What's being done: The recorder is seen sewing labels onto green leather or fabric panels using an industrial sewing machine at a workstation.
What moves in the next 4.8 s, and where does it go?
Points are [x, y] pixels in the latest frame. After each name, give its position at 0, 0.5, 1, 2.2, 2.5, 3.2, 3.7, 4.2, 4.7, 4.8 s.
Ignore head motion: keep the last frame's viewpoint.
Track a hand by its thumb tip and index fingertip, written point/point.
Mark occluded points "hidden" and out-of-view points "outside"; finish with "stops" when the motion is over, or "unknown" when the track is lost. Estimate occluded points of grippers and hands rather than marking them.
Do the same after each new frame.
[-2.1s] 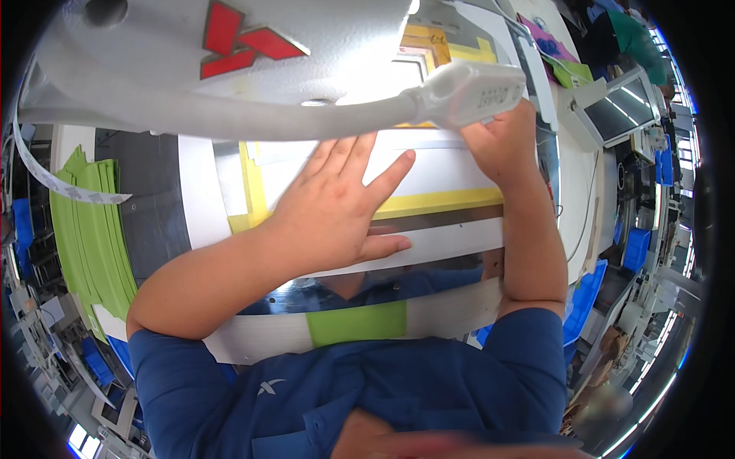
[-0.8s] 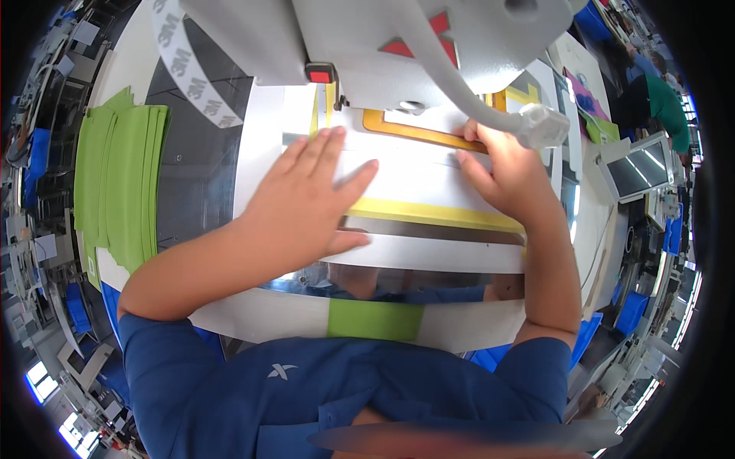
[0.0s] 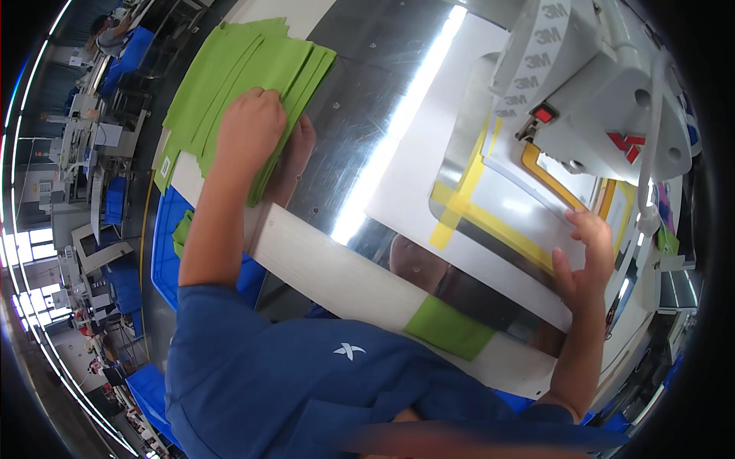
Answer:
long green fabric panel: [239, 86] [240, 92] [238, 97] [436, 121] [505, 149] [555, 174] [554, 182] [551, 181] [560, 181] [558, 177]
left hand: [275, 106]/[273, 99] [246, 98]/[247, 75] [231, 93]/[237, 77] [417, 237]/[416, 158] [438, 218]/[430, 137] [482, 245]/[504, 182] [460, 252]/[504, 193] [460, 249]/[503, 188] [482, 260]/[516, 199] [484, 257]/[516, 196]
right hand: [559, 249]/[572, 225] [541, 256]/[553, 240] [544, 255]/[556, 241] [499, 234]/[508, 215] [549, 253]/[557, 238] [591, 264]/[596, 258] [585, 274]/[592, 284] [583, 273]/[590, 283] [579, 280]/[589, 284] [578, 275]/[588, 278]

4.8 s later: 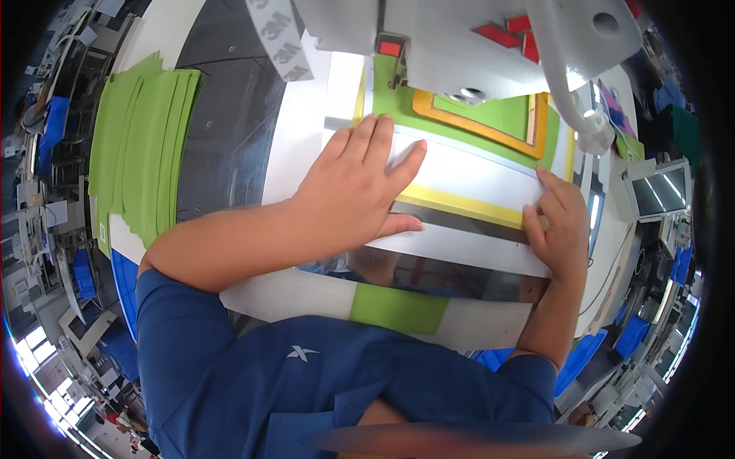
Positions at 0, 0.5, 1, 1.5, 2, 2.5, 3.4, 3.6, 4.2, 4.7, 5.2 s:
bundle of small green labeled pieces: hidden hidden hidden hidden hidden [554, 329] [540, 337] [537, 338] [602, 355] [611, 221] [627, 224]
left hand: [410, 224]/[423, 149] [410, 226]/[430, 148] [401, 221]/[420, 140] [397, 153]/[401, 85] [322, 113]/[323, 76] [314, 102]/[313, 70] [312, 107]/[311, 74] [312, 108]/[315, 75] [329, 117]/[331, 81] [341, 140]/[345, 96] [349, 147]/[354, 100]
right hand: [531, 209]/[543, 210] [525, 208]/[540, 205] [523, 210]/[536, 204] [509, 205]/[520, 197] [618, 282]/[616, 282] [538, 325]/[558, 332] [542, 335]/[546, 339] [541, 342]/[539, 339] [599, 370]/[602, 359] [618, 228]/[616, 224] [631, 235]/[631, 226]

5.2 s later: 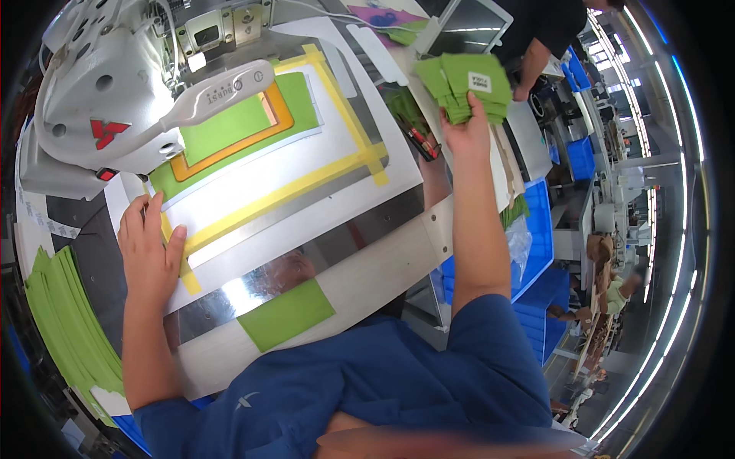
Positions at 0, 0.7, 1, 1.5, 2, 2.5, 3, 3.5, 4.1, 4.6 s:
bundle of small green labeled pieces: [465, 87] [439, 99] [427, 95] [441, 100] [416, 99] stops
small green piece with white label: hidden hidden hidden [452, 91] [389, 70] [228, 142] [233, 155] [207, 147] [223, 137] [232, 140]
left hand: [175, 230]/[156, 195] [177, 233]/[156, 195] [178, 234]/[157, 196] [186, 230]/[162, 196] [221, 201]/[184, 156] [219, 208]/[183, 166] [223, 207]/[196, 166] [222, 209]/[188, 166] [224, 220]/[187, 168] [230, 220]/[189, 163]
right hand: [475, 91]/[470, 85] [447, 131]/[454, 129] [442, 114]/[454, 90] [459, 86]/[451, 75] [401, 67]/[395, 61] [227, 117]/[219, 105] [214, 134]/[208, 124] [214, 127]/[185, 113] [203, 117]/[175, 94] [201, 133]/[173, 110]

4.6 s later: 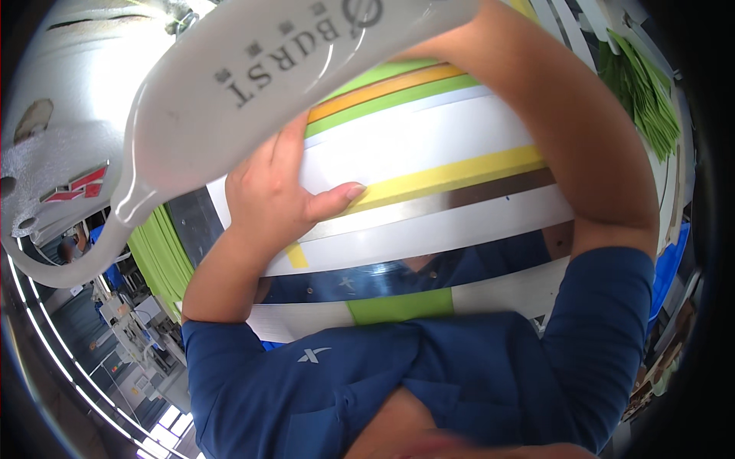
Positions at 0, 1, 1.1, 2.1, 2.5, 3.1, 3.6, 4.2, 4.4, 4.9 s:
long green fabric panel: [385, 101] [385, 101] [385, 101] [385, 101] [385, 101] [347, 102] [364, 110] [375, 111] [428, 110] [411, 108]
small green piece with white label: [373, 76] [367, 69] [365, 66] [386, 60] [390, 58] [373, 86] [390, 103] [388, 107] [432, 109] [401, 109]
left hand: [363, 183]/[306, 100] [436, 186]/[402, 97] [436, 187]/[400, 97] [443, 187]/[400, 97] [439, 195]/[400, 104] [431, 230]/[413, 146] [428, 248]/[425, 175] [405, 213]/[392, 141] [439, 144]/[427, 64] [416, 134]/[406, 60]
right hand: [317, 68]/[265, 35] [354, 35]/[349, 22] [352, 35]/[345, 22] [377, 19]/[366, 9] [390, 20]/[380, 12] [371, 54]/[363, 43] [394, 74]/[349, 67] [473, 61]/[470, 48] [472, 51]/[462, 36] [462, 38]/[469, 44]

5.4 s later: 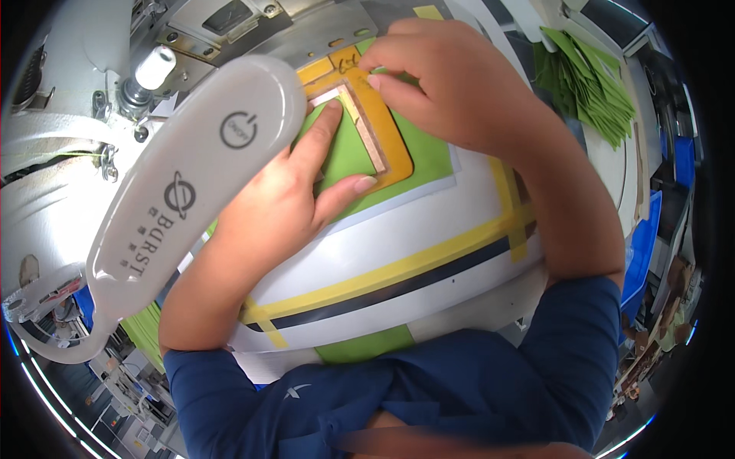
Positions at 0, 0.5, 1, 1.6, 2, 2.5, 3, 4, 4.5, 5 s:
long green fabric panel: [342, 155] [357, 172] [219, 215] [277, 168] [315, 175] [312, 165] [301, 180] [264, 203] [264, 204] [246, 198]
small green piece with white label: [336, 155] [358, 170] [337, 162] [313, 153] [321, 157] [314, 144] [312, 171] [255, 196] [254, 198] [242, 201]
left hand: [359, 185]/[334, 108] [370, 181]/[343, 113] [353, 180]/[347, 121] [353, 217]/[318, 156] [333, 236]/[284, 179] [334, 236]/[290, 187] [312, 238]/[274, 183] [263, 253]/[228, 193] [258, 201]/[251, 158] [264, 202]/[250, 176]
right hand: [385, 79]/[388, 76] [394, 89]/[387, 76] [391, 112]/[396, 101] [390, 149]/[363, 110] [389, 136]/[366, 106] [397, 137]/[368, 105] [375, 138]/[378, 138] [323, 166]/[312, 154] [324, 198]/[313, 186] [337, 263]/[339, 250]

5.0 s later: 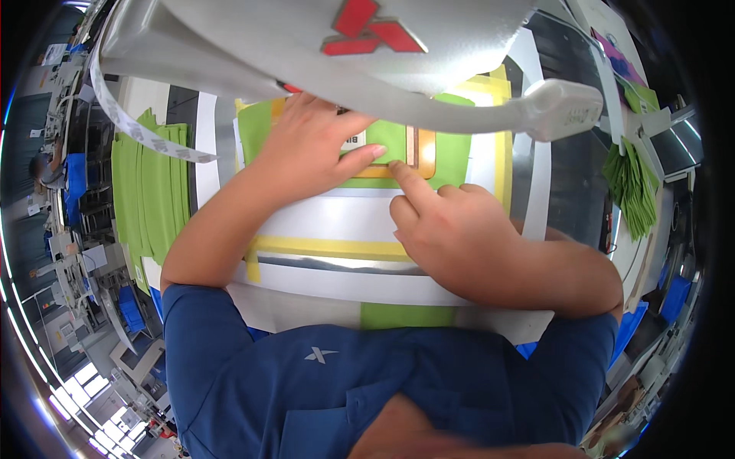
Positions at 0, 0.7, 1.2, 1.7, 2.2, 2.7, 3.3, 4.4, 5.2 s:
long green fabric panel: [362, 138] [362, 140] [359, 123] [419, 124] [357, 131] [331, 123] [417, 94] [165, 300] hidden
small green piece with white label: [356, 138] [350, 139] [344, 122] [339, 119] [336, 117] [332, 115] [418, 84] [169, 301] hidden
left hand: [374, 150]/[369, 122] [359, 148]/[376, 107] [359, 132]/[356, 99] [337, 103]/[332, 75] [343, 100]/[336, 76] [245, 90]/[238, 82] [306, 79]/[301, 65] [178, 340]/[167, 335] [207, 203]/[192, 184]
right hand: [419, 232]/[427, 221] [417, 224]/[420, 209] [413, 207]/[402, 179] [414, 185]/[401, 146] [422, 208]/[404, 140] [415, 190]/[412, 166] [441, 235]/[428, 196] [455, 204]/[461, 176] [542, 110]/[553, 116]

